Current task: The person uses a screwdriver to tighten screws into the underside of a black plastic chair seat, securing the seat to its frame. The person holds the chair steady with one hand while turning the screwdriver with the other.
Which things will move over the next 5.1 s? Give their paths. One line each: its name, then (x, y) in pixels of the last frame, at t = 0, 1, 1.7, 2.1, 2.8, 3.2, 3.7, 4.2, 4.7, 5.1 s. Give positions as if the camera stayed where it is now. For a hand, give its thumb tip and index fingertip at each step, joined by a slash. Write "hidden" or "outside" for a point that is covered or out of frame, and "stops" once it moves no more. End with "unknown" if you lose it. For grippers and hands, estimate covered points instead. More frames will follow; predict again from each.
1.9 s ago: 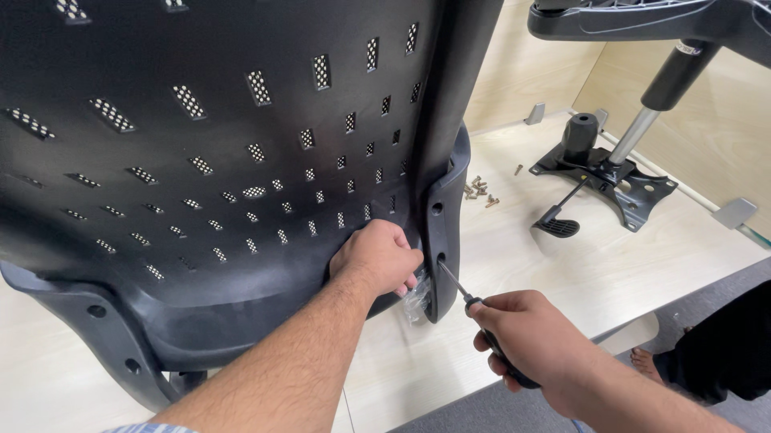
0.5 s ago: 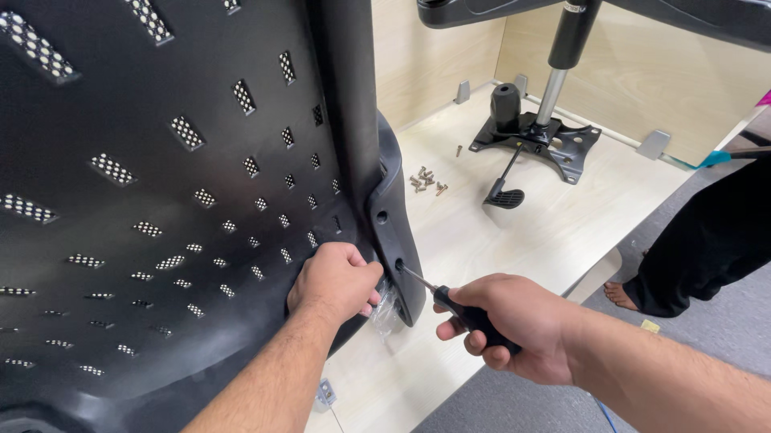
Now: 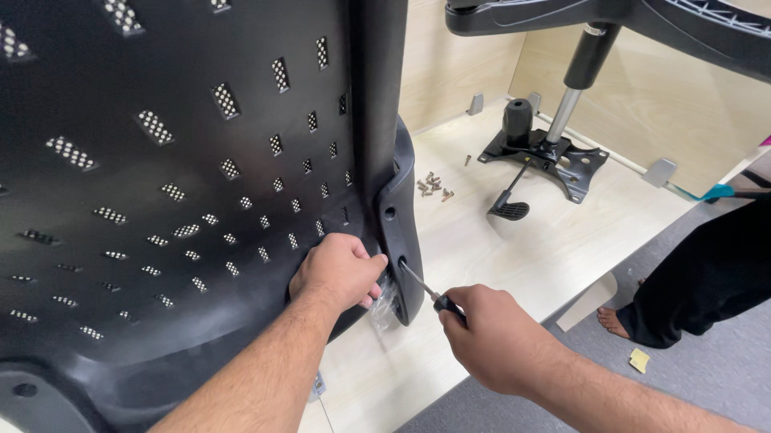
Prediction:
black-handled screwdriver: (446, 306) (452, 302) (451, 306) (455, 310) (443, 298) (456, 291) (445, 306) (457, 305) (453, 308) (461, 306)
right hand: (446, 318)/(452, 334) (450, 316)/(469, 333) (447, 321)/(451, 322) (464, 295)/(458, 322) (445, 311)/(453, 329) (466, 278)/(455, 297) (439, 294)/(432, 312) (462, 286)/(453, 309) (453, 299)/(449, 323) (455, 286)/(448, 315)

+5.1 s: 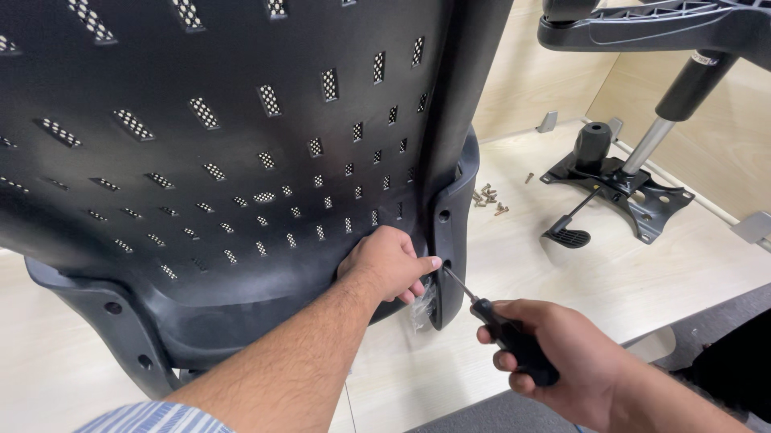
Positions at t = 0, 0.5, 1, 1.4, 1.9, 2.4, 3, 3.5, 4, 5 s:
black-handled screwdriver: (499, 324) (491, 322) (496, 325) (496, 314) (480, 312) (488, 319) (484, 312) (492, 329) (487, 314) (478, 315)
left hand: (435, 263)/(415, 274) (434, 264)/(414, 273) (435, 262)/(413, 273) (434, 264)/(413, 272) (434, 264)/(413, 275) (433, 263)/(413, 274) (435, 264)/(413, 275) (419, 278)/(410, 275) (431, 274)/(411, 276) (438, 270)/(412, 276)
right hand: (497, 302)/(483, 329) (490, 310)/(475, 325) (497, 308)/(478, 310) (507, 305)/(491, 320) (482, 329)/(494, 346) (485, 304)/(462, 321) (479, 320)/(489, 354) (491, 317)/(475, 332) (480, 327)/(494, 352) (485, 333)/(480, 330)

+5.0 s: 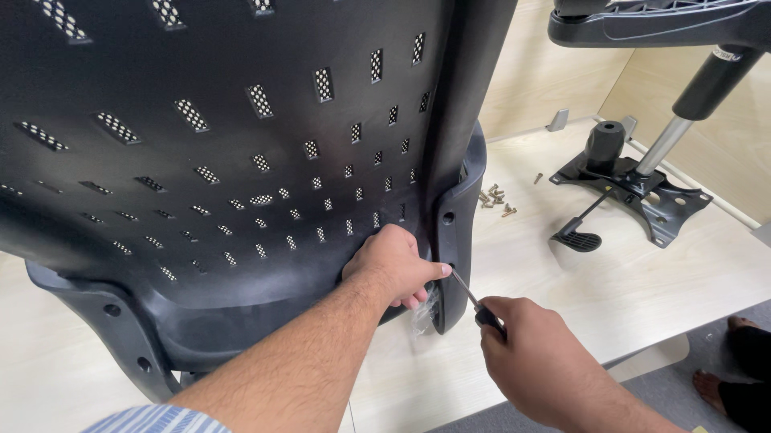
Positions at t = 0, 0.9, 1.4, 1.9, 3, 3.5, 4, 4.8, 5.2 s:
black-handled screwdriver: (485, 318) (484, 315) (502, 320) (491, 304) (501, 341) (479, 335) (472, 346) (467, 352) (463, 356)
left hand: (445, 271)/(418, 278) (448, 269)/(420, 274) (446, 268)/(418, 271) (448, 269)/(421, 273) (527, 311)/(507, 327) (505, 359)/(496, 360) (499, 375)/(468, 362) (493, 365)/(488, 384) (483, 378)/(477, 392)
right hand: (492, 336)/(487, 333) (480, 316)/(475, 338) (506, 306)/(484, 304) (496, 314)/(488, 325) (471, 298)/(478, 315) (450, 239)/(441, 221) (446, 228)/(430, 240) (436, 233)/(424, 250) (437, 235)/(428, 252)

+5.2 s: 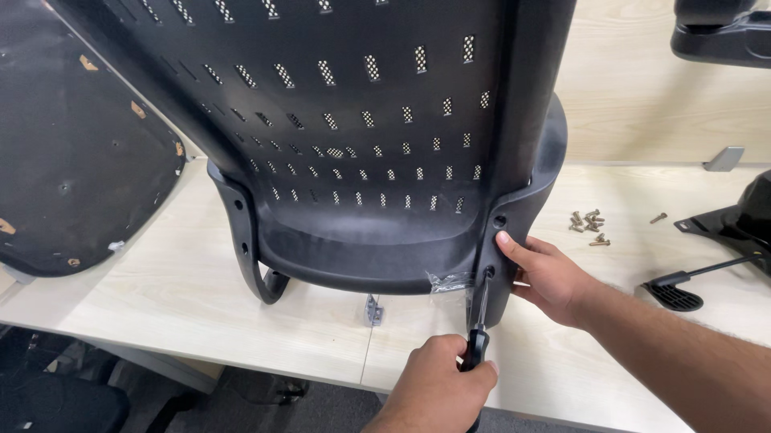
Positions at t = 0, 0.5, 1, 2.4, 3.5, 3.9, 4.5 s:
black-handled screwdriver: (477, 344) (483, 346) (486, 343) (513, 348) (503, 339) (500, 325) (506, 326)
black plastic chair shell with armrests: (343, 136) (351, 134) (351, 134) (351, 153) (352, 134) stops
left hand: (487, 369)/(479, 381) (496, 343)/(507, 372) (498, 345)/(501, 376) (484, 261)/(480, 244) (492, 248)/(480, 249) (495, 249)/(482, 242) (496, 256)/(478, 241)
right hand: (502, 232)/(492, 248) (500, 361)/(490, 382) (492, 362)/(481, 379) (502, 361)/(518, 359) (498, 350)/(509, 353) (494, 335)/(510, 341) (497, 321)/(503, 335)

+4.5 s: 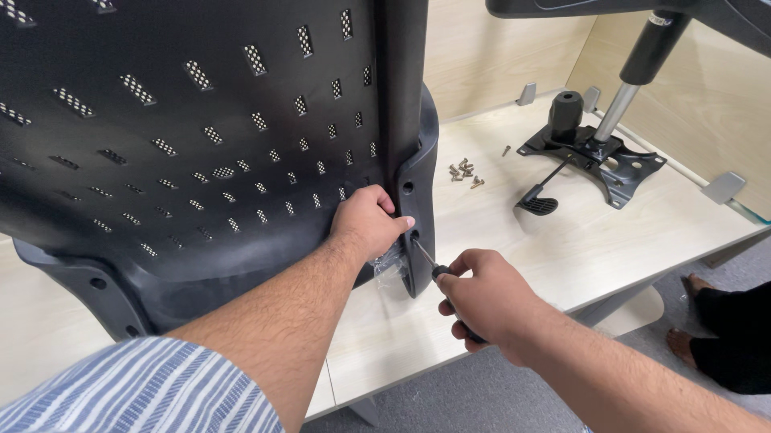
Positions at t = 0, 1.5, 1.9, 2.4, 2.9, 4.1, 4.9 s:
black-handled screwdriver: (446, 279) (454, 291) (456, 281) (460, 280) (447, 283) (456, 285) (513, 281)
left hand: (411, 224)/(389, 217) (408, 224)/(389, 223) (408, 224)/(390, 224) (409, 224)/(391, 222) (408, 224)/(389, 222) (406, 222)/(390, 223) (386, 288)/(378, 296)
right hand: (438, 277)/(445, 288) (448, 280)/(441, 301) (460, 296)/(464, 284) (463, 300)/(465, 281) (448, 287)/(445, 290) (451, 303)/(455, 283) (491, 297)/(488, 298)

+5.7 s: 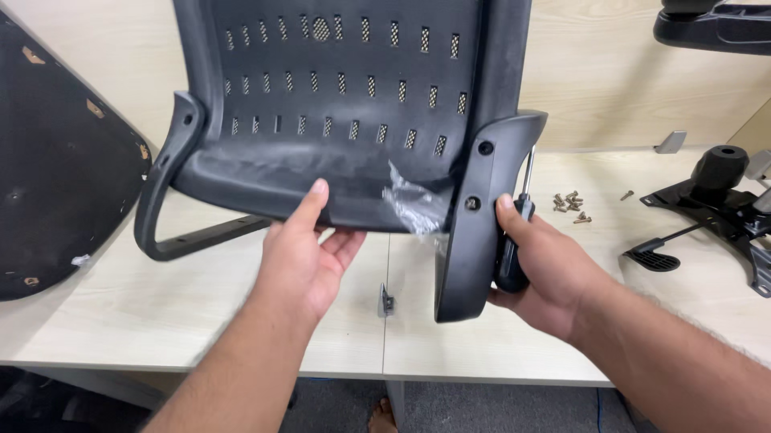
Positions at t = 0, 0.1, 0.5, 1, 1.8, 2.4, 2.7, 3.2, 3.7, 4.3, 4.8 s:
black-handled screwdriver: (518, 223) (517, 210) (503, 194) (530, 180) (625, 65) (618, 85) (580, 85) (512, 27) (546, 32) (542, 40) (511, 24)
black plastic chair shell with armrests: (337, 78) (351, 62) (341, 34) (319, 53) (333, 35) (332, 44) (337, 45) (344, 43) (347, 38) (336, 39) (340, 37)
left hand: (322, 184)/(330, 190) (316, 141)/(317, 149) (348, 106)/(367, 127) (444, 151)/(448, 154) (469, 126)/(457, 137) (489, 136)/(479, 135) (494, 130)/(486, 129) (500, 117)/(488, 124) (476, 126)/(489, 150) (478, 114)/(480, 132) (476, 106)/(481, 133)
right hand: (501, 195)/(475, 216) (503, 165)/(470, 193) (490, 137)/(460, 163) (511, 162)/(500, 188) (669, 69)/(666, 21) (666, 58)/(660, 55) (589, 69)/(644, 14) (481, 37)/(515, 3) (518, 48)/(550, 13) (534, 54)/(542, 2) (496, 51)/(511, 12)

